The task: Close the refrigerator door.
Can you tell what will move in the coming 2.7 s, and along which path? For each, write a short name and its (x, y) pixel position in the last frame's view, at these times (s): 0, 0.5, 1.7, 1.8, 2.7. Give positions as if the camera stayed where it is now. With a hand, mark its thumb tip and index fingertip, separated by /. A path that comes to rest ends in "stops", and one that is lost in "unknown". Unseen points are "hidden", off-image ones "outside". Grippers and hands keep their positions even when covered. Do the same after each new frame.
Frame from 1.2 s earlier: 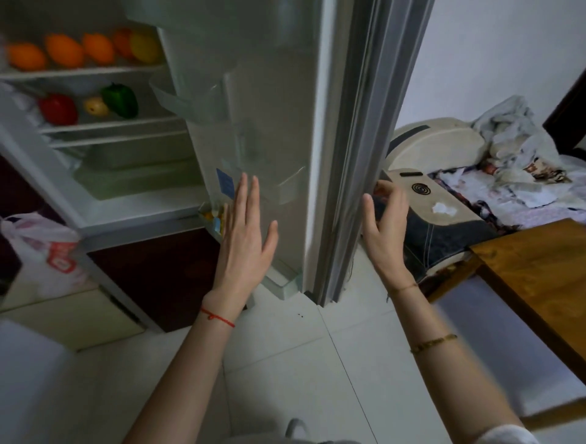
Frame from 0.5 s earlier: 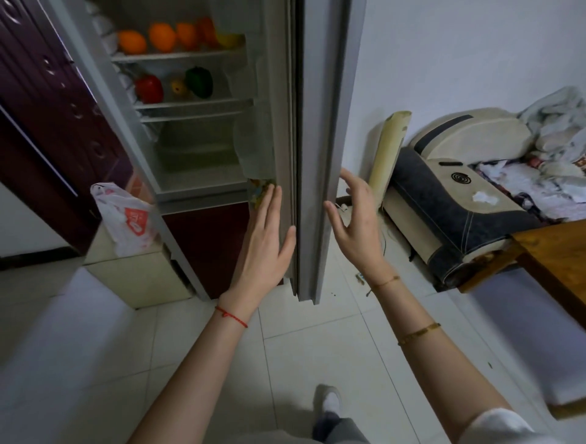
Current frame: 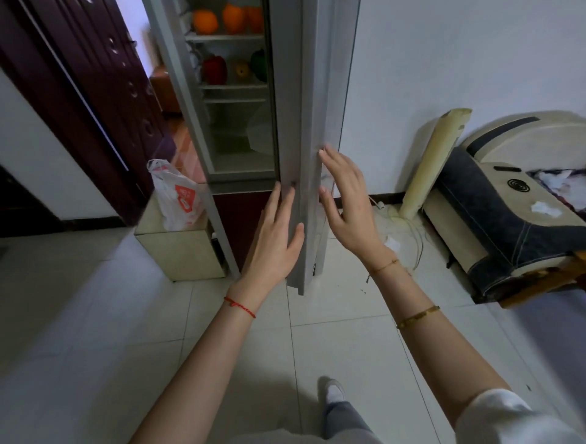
maroon upper refrigerator door: (307, 137) (263, 101) (217, 41) (217, 41) (210, 54)
left hand: (305, 222)/(292, 182) (233, 196)/(215, 169) (168, 127)/(157, 101) (168, 122)/(158, 97) (155, 122)/(157, 104)
right hand: (322, 185)/(325, 153) (244, 162)/(244, 129) (180, 106)/(176, 75) (180, 102)/(175, 72) (182, 102)/(188, 78)

